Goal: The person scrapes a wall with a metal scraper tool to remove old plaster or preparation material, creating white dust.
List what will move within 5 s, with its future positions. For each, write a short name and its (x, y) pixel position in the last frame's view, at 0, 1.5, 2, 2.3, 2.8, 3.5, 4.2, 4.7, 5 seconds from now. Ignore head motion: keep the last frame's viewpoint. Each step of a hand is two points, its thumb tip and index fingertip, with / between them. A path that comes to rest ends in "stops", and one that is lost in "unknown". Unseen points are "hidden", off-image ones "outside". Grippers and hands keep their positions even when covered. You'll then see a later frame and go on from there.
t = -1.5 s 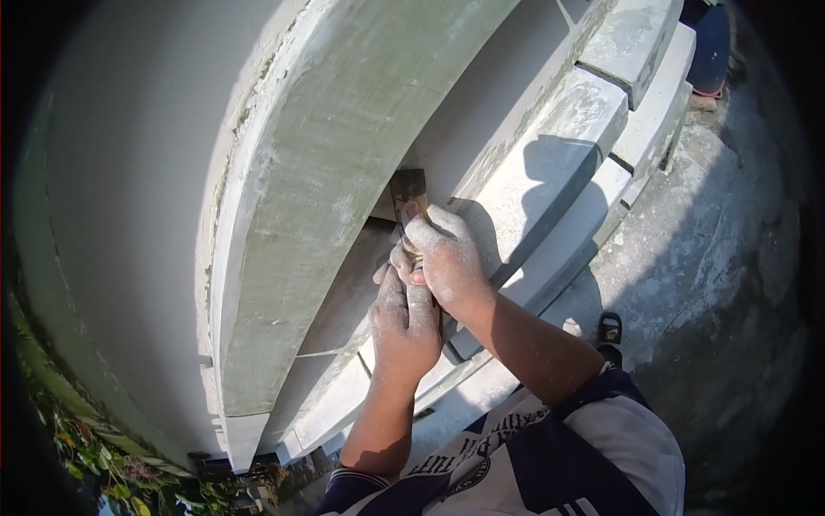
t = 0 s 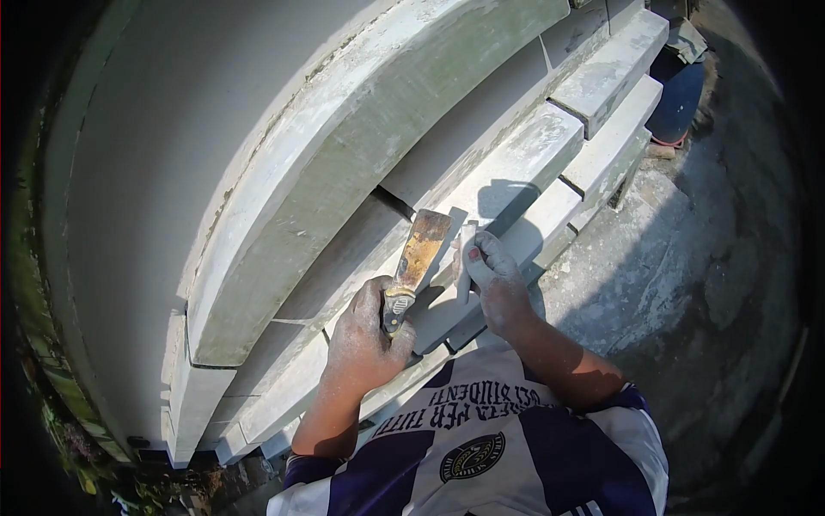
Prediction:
rusty metal scraper with dark handle: (409, 275) (391, 285) stops
small white roll of sandpaper: (464, 262) (448, 120) (387, 171) (386, 172) (383, 174) (425, 125) (421, 122) (399, 157) (386, 178)
left hand: (405, 319)/(393, 290) (381, 306)/(378, 279) stops
right hand: (469, 251)/(455, 247) (445, 148)/(435, 133) (411, 175)/(403, 157) (411, 171)/(406, 149) (407, 185)/(401, 165) (435, 154)/(432, 134) (434, 147)/(430, 127) (400, 188)/(391, 171) (410, 194)/(397, 173)

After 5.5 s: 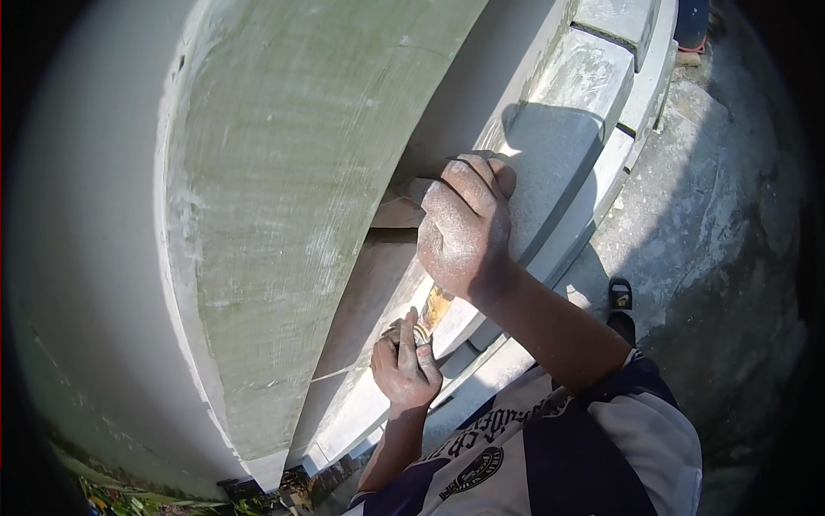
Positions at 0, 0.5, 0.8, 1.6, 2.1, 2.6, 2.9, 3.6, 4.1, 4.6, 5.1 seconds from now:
rusty metal scraper with dark handle: (427, 324) (428, 322) (426, 320) (425, 320) (425, 323) (387, 344) (393, 344) (400, 360) (421, 299) (439, 248) (412, 262)
small white roll of sandpaper: (397, 214) (414, 213) (418, 217) (430, 227) (443, 285) (418, 383) (395, 384) (393, 388) (384, 339) (415, 324) (393, 354)
left hand: (423, 341)/(410, 314) (423, 339)/(409, 312) (420, 340)/(408, 314) (421, 343)/(406, 315) (420, 346)/(402, 333) (394, 378)/(365, 341) (397, 387)/(383, 344) (392, 397)/(383, 362) (393, 349)/(399, 331) (446, 326)/(424, 295) (415, 354)/(406, 340)
right hand: (437, 201)/(419, 190) (431, 202)/(417, 190) (440, 184)/(427, 171) (431, 156)/(420, 143) (446, 284)/(454, 267) (419, 385)/(420, 367) (395, 393)/(395, 373) (407, 370)/(398, 356) (422, 282)/(409, 287) (436, 222)/(426, 239) (407, 249)/(400, 270)

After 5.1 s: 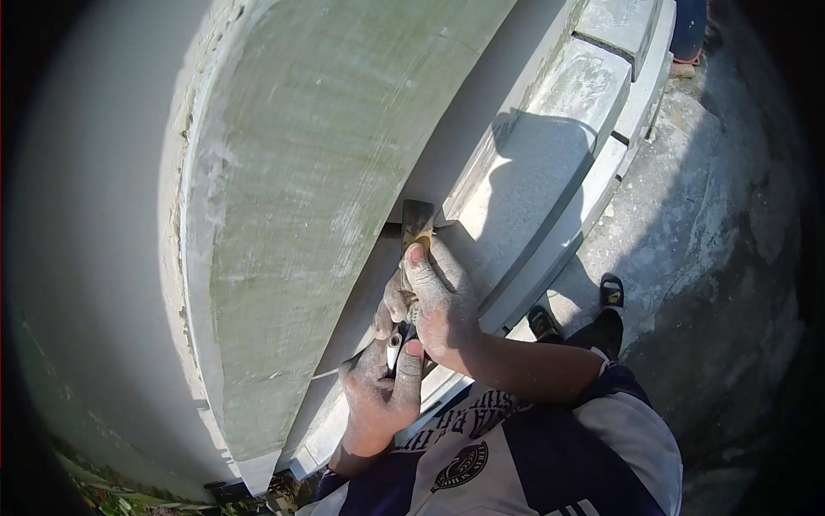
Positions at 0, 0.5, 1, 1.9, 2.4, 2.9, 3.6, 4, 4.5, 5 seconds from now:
rusty metal scraper with dark handle: (415, 258) (417, 238) (420, 232) (430, 215) (430, 223) (438, 216) (448, 182) (452, 188) (459, 173) (460, 160)
small white roll of sandpaper: (393, 351) (391, 333) (395, 330) (415, 317) (420, 327) (427, 315) (443, 283) (444, 295) (449, 280) (456, 263)
left hand: (416, 351)/(406, 337) (409, 336)/(406, 342) (413, 320)/(413, 333) (432, 319)/(423, 330) (440, 317)/(434, 324) (449, 311)/(444, 320) (460, 292)/(459, 296) (466, 292)/(464, 298) (467, 281)/(465, 289) (476, 264)/(472, 274)
right hand: (412, 244)/(403, 265) (409, 226)/(397, 244) (423, 210)/(411, 229) (425, 195)/(424, 219) (427, 202)/(428, 229) (433, 197)/(435, 220) (447, 166)/(448, 190) (446, 180)/(451, 200) (453, 154)/(455, 178) (460, 143)/(461, 167)

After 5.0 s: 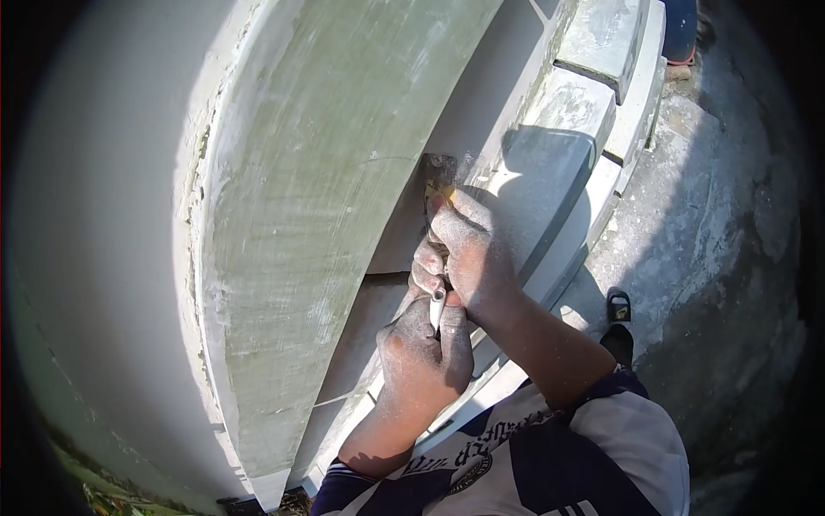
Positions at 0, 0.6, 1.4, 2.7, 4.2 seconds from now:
rusty metal scraper with dark handle: (437, 214) (439, 215) (443, 225) (454, 206) (469, 189)
small white roll of sandpaper: (437, 308) (437, 318) (437, 327) (445, 299) (466, 288)
left hand: (454, 310)/(452, 317) (456, 316)/(454, 327) (459, 314)/(456, 322) (465, 308)/(462, 310) (487, 265)/(486, 278)
right hand: (435, 200)/(437, 222) (435, 201)/(437, 225) (435, 200)/(438, 225) (446, 192)/(447, 218) (463, 156)/(469, 178)

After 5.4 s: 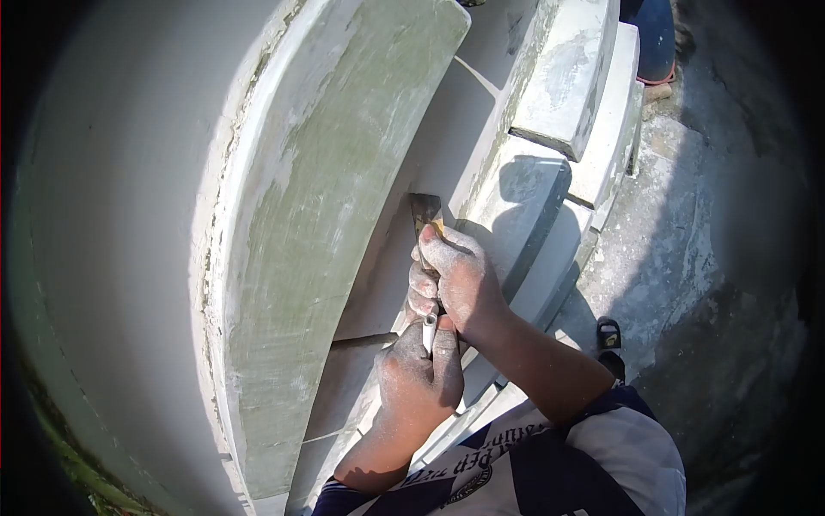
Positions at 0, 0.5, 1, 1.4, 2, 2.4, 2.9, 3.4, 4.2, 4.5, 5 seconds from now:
rusty metal scraper with dark handle: (429, 248) (442, 211) (433, 253) (433, 237) (441, 208) (443, 224) (448, 212) (458, 206) (452, 215) (450, 214) (464, 173)
small white roll of sandpaper: (429, 333) (439, 295) (427, 331) (430, 319) (437, 282) (442, 306) (451, 284) (463, 289) (450, 295) (450, 295) (464, 248)
left hand: (447, 320)/(447, 328) (457, 302)/(454, 312) (443, 328)/(441, 344) (448, 315)/(447, 328) (454, 285)/(453, 303) (451, 308)/(455, 320) (468, 285)/(470, 299) (483, 282)/(480, 296) (471, 283)/(470, 295) (471, 275)/(469, 290) (480, 255)/(475, 266)
right hand: (423, 220)/(423, 245) (437, 198)/(433, 224) (431, 239)/(418, 266) (429, 215)/(419, 245) (436, 194)/(431, 217) (436, 211)/(430, 238) (439, 195)/(437, 218) (448, 191)/(444, 212) (442, 202)/(441, 224) (441, 192)/(441, 210) (457, 165)/(450, 190)

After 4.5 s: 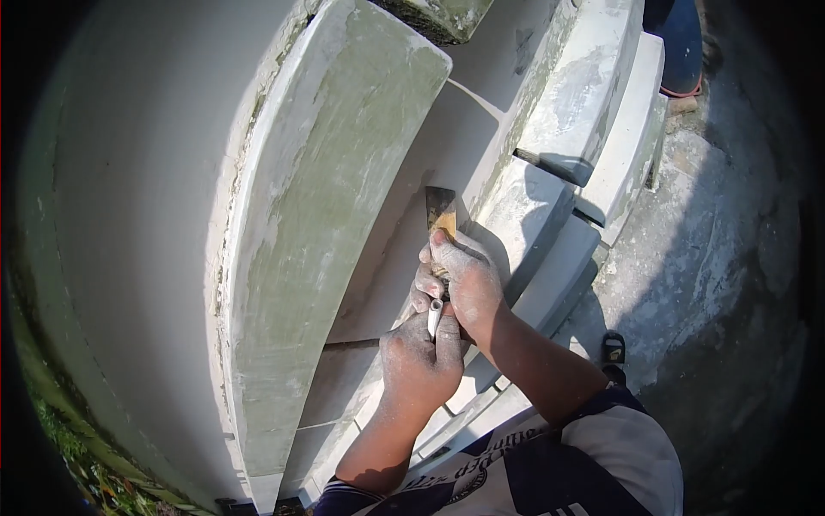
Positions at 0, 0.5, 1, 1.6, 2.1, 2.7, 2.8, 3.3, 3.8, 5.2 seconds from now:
rusty metal scraper with dark handle: (441, 243) (455, 205) (440, 331) (415, 358) (392, 347) (391, 335) (391, 332) (388, 333) (385, 341) (399, 322)
small white roll of sandpaper: (434, 317) (451, 276) (439, 385) (420, 399) (398, 384) (390, 383) (392, 384) (391, 384) (386, 388) (399, 375)
left hand: (455, 301)/(453, 313) (464, 285)/(461, 292) (454, 379)/(450, 362) (424, 404)/(412, 371) (401, 394)/(397, 376) (400, 385)/(382, 356) (402, 385)/(384, 358) (401, 383)/(392, 362) (394, 380)/(385, 354) (408, 364)/(407, 353)
right hand: (434, 220)/(433, 238) (450, 196)/(441, 220) (430, 322)/(425, 320) (411, 351)/(406, 361) (393, 338)/(385, 347) (378, 327)/(377, 340) (378, 327)/(378, 341) (375, 327)/(377, 341) (381, 332)/(379, 354) (391, 313)/(390, 335)

